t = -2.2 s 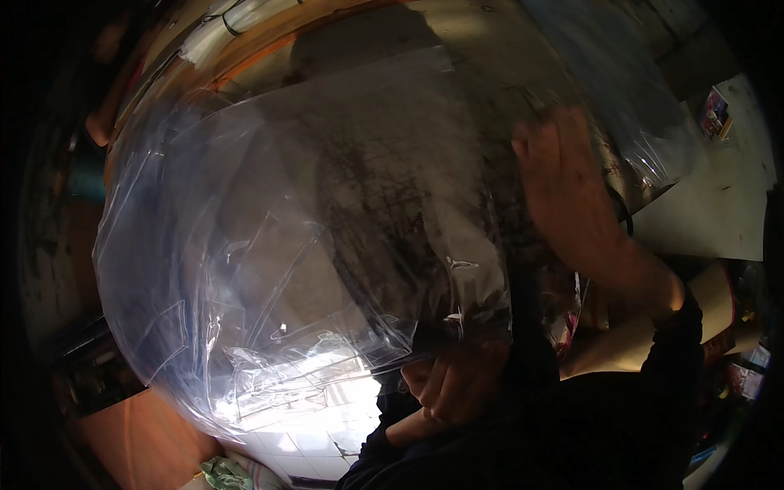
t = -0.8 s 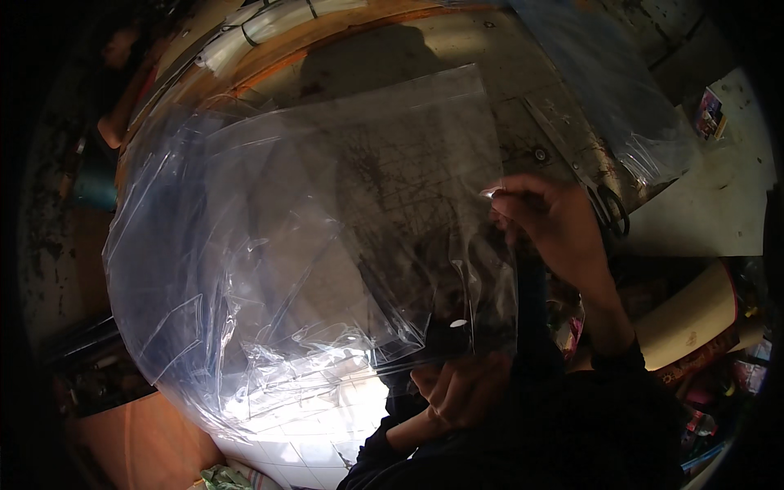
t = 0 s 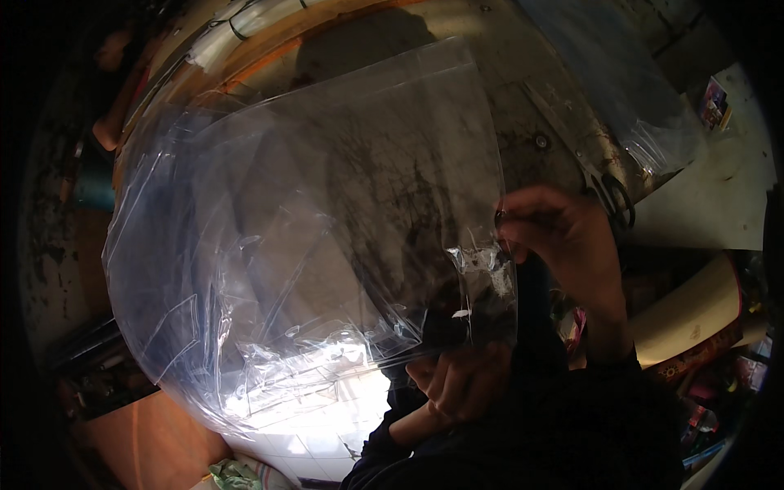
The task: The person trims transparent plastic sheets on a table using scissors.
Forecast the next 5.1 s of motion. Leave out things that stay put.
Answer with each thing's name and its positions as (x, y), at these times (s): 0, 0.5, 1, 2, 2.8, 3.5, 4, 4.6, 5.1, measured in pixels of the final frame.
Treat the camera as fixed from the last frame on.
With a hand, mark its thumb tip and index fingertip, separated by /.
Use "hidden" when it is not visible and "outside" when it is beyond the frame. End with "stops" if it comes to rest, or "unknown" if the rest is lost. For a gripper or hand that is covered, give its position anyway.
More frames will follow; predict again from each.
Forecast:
transparent plastic sheet: (361, 214) (362, 213) (353, 211) (352, 213) (362, 225) (366, 236) (375, 226) (370, 219) (365, 223)
black-handled scissors: (590, 170) (590, 170) (590, 170) (590, 170) (590, 170) (570, 263) (564, 263) (553, 278) (549, 283)
left hand: (493, 346)/(492, 359) (497, 351)/(497, 356) (490, 364)/(488, 353) (477, 350)/(470, 351) (536, 365)/(521, 315) (487, 204)/(496, 189) (512, 202)/(507, 189) (515, 196)/(523, 189) (510, 192)/(511, 199)
right hand: (504, 229)/(498, 210) (510, 220)/(494, 207) (504, 256)/(489, 229) (519, 330)/(509, 300) (605, 212)/(611, 170) (549, 337)/(561, 295) (555, 354)/(563, 319) (543, 360)/(561, 321) (537, 359)/(558, 321)

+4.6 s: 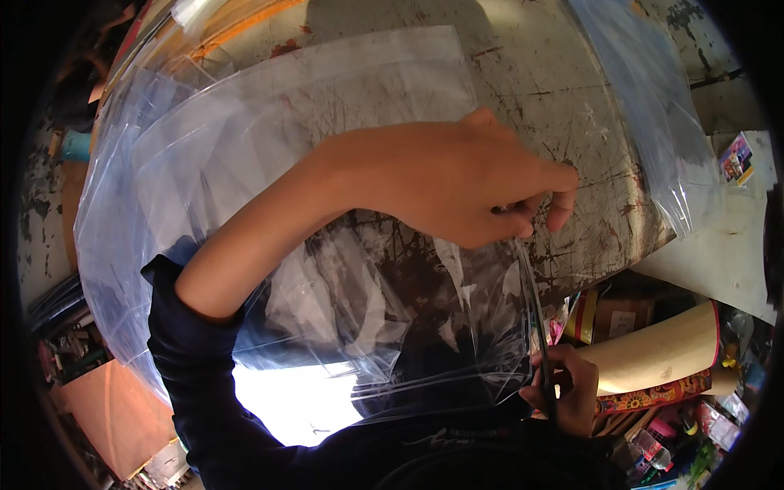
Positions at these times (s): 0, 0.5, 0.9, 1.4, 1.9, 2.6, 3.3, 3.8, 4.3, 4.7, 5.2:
transparent plastic sheet: (343, 233) (337, 235) (340, 230) (340, 230) (335, 228) (334, 219) (340, 215) (340, 216) (342, 215) (341, 215) (339, 207)
black-handled scissors: (540, 331) (535, 335) (534, 334) (537, 328) (534, 319) (531, 302) (534, 298) (531, 294) stops
left hand: (519, 233)/(530, 226) (514, 226)/(513, 234) (514, 218)/(503, 210) (527, 215)/(518, 207) (531, 212)/(528, 197) (506, 174)/(497, 166) (524, 184)/(520, 171) (520, 177)/(521, 169) (518, 174)/(518, 169) (522, 168)/(522, 168) (504, 160)/(488, 146)
right hand: (510, 395)/(537, 358) (504, 392)/(533, 357) (501, 399)/(524, 368) (503, 403)/(520, 362) (504, 411)/(526, 352) (505, 396)/(526, 337) (521, 393)/(528, 327) (509, 388)/(522, 328) (500, 387)/(523, 329) (506, 391)/(525, 331) (503, 396)/(521, 331)

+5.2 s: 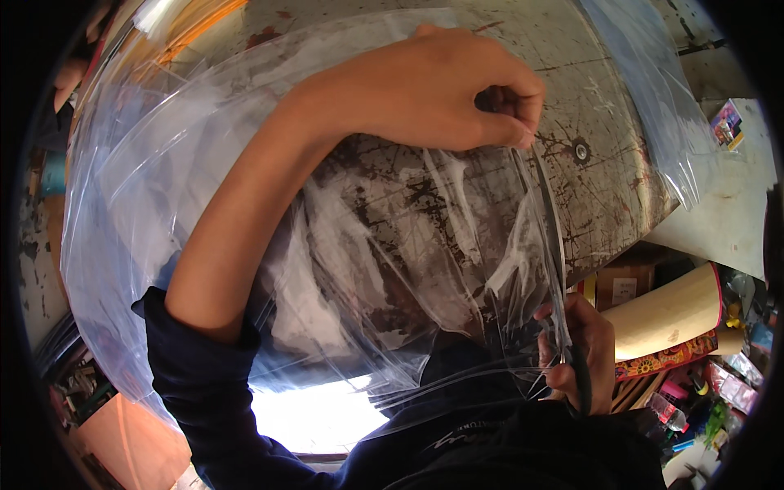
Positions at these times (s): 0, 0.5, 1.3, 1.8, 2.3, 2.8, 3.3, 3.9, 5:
black-handled scissors: (560, 276) (560, 277) (557, 277) (621, 246) (607, 176) stops
left hand: (517, 139)/(498, 125) (520, 137)/(495, 128) (523, 137)/(495, 129) (523, 150)/(515, 145) (515, 157)/(509, 152) (521, 163)/(510, 158) (518, 158)/(509, 157) (503, 350)/(519, 246) (498, 341)/(546, 267)
right hand: (540, 384)/(541, 313) (535, 384)/(543, 316) (538, 385)/(546, 313) (583, 307)/(613, 258) (609, 243)/(629, 202) (558, 231)/(557, 236) (557, 229)/(556, 227) (542, 223)/(538, 201) (554, 217)/(546, 173)

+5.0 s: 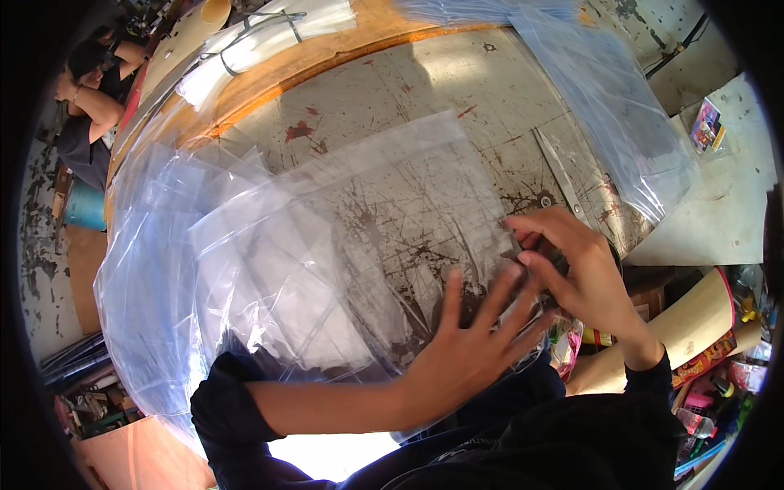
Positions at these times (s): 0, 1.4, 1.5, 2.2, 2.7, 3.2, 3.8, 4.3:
transparent plastic sheet: (361, 251) (378, 249) (380, 248) (377, 249) (433, 265) (456, 285) (469, 292) (474, 282)
left hand: (501, 368)/(533, 299) (500, 326)/(482, 337) (503, 326)/(484, 337) (498, 321)/(486, 327) (424, 423)/(421, 381) (387, 422)/(373, 395) (425, 431)/(414, 410) (436, 418)/(416, 388)
right hand: (530, 257)/(518, 223) (549, 342)/(548, 331) (550, 353)/(550, 340) (547, 351)/(541, 333) (596, 304)/(584, 290) (608, 296)/(622, 267) (431, 441)/(417, 412) (476, 392)/(467, 376)

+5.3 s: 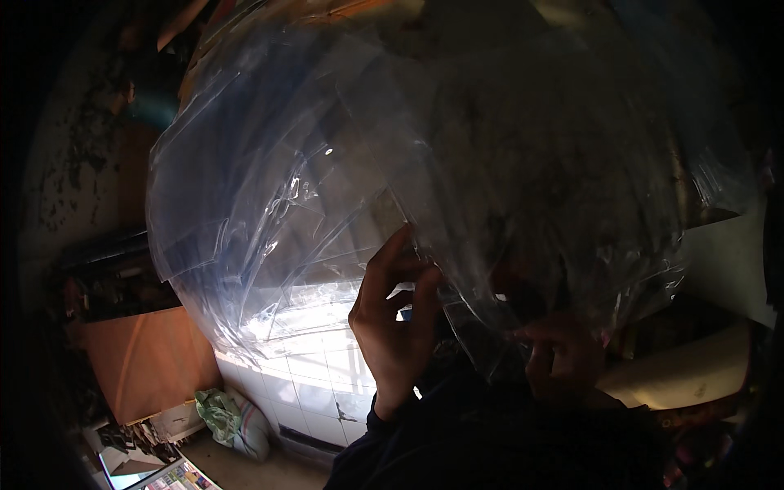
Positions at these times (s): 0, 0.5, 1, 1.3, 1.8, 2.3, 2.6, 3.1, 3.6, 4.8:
transparent plastic sheet: (533, 196) (540, 189) (571, 203) (596, 241) (663, 216) hidden outside (466, 122) (443, 102) (459, 102)
black-handled scissors: (651, 177) (651, 177) (651, 177) (651, 177) (651, 177) (651, 177) (648, 174) (644, 169) (646, 230) (621, 267)
left hand: (432, 272)/(401, 229) (430, 267)/(407, 248) (412, 221)/(393, 188) (377, 147)/(362, 130) (310, 233)/(330, 195) (154, 481)/(118, 437) (543, 464)/(532, 466) (583, 264)/(588, 247) (567, 243)/(600, 213) (564, 230)/(599, 225)
right hand: (528, 344)/(525, 329) (512, 368)/(516, 342) (542, 368)/(546, 346) (677, 402)/(684, 370) unknown

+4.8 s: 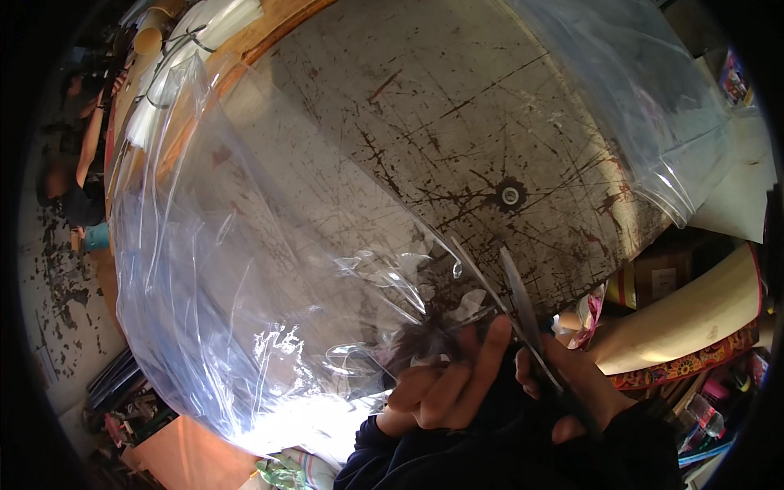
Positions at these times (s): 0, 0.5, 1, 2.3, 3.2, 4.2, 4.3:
black-handled scissors: (537, 349) (531, 348) (543, 348) (516, 342) (506, 344) stops
left hand: (454, 329)/(492, 319) (454, 328)/(488, 310) (462, 331)/(504, 318) (452, 330)/(483, 318) (475, 343)/(489, 339) (480, 339)/(490, 318) (480, 340)/(490, 319)
right hand: (532, 451)/(521, 369) (528, 450)/(523, 362) (562, 451)/(530, 368) (527, 444)/(514, 368) (524, 450)/(509, 358) (521, 441)/(510, 350) (522, 441)/(512, 348)

